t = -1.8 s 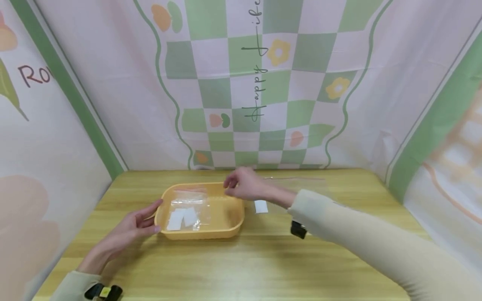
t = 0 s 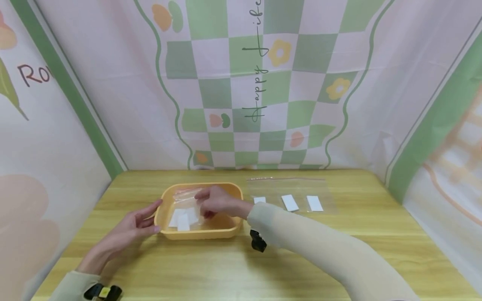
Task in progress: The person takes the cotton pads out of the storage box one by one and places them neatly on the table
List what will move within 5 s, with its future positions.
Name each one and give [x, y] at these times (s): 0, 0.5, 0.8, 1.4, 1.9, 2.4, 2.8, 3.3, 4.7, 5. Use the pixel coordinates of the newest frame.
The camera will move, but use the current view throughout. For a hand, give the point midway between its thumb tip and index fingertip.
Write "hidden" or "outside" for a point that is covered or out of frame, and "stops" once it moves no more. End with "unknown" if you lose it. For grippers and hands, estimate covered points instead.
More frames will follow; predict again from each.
clear zip bag with white cotton pad: [188, 209] [191, 207] [198, 205] [227, 189] [262, 205] [275, 237] [275, 245] [277, 244] [275, 243] [274, 251]
right hand: [209, 207] [204, 202] [210, 197] [241, 180] [276, 195] [291, 224] [291, 236] [291, 238] [291, 237] [291, 229]

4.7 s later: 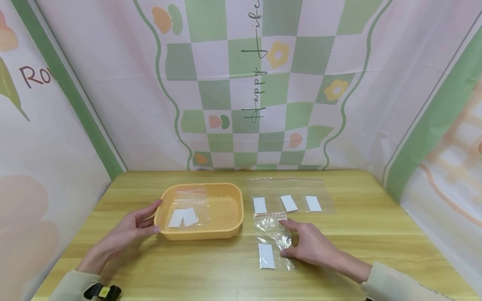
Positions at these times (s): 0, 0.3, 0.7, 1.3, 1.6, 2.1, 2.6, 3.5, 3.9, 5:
clear zip bag with white cotton pad: [190, 207] [190, 207] [190, 207] [190, 207] [190, 207] [189, 208] [192, 207] [190, 208] [193, 207] [261, 201]
right hand: [290, 237] [290, 229] [255, 203] [211, 207] [209, 215] [211, 211] [212, 202] [201, 205] [203, 200] [270, 191]

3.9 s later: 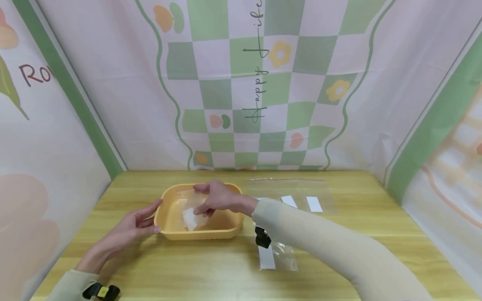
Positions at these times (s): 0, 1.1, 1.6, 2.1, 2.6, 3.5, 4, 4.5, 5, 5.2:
clear zip bag with white cotton pad: [194, 207] [263, 201] [298, 230] [306, 241] [308, 244] [306, 244] [303, 251] stops
right hand: [204, 200] [271, 192] [308, 217] [321, 230] [321, 234] [322, 235] [301, 209] [239, 197] [217, 206] [219, 214]

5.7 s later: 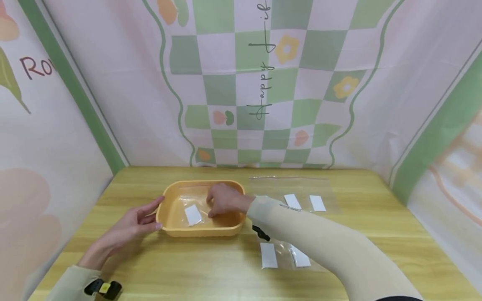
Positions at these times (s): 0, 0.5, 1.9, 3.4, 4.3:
clear zip bag with white cotton pad: [196, 207] [195, 206] [206, 200] [311, 220] [343, 242]
right hand: [219, 211] [214, 202] [216, 191] [328, 210] [359, 232]

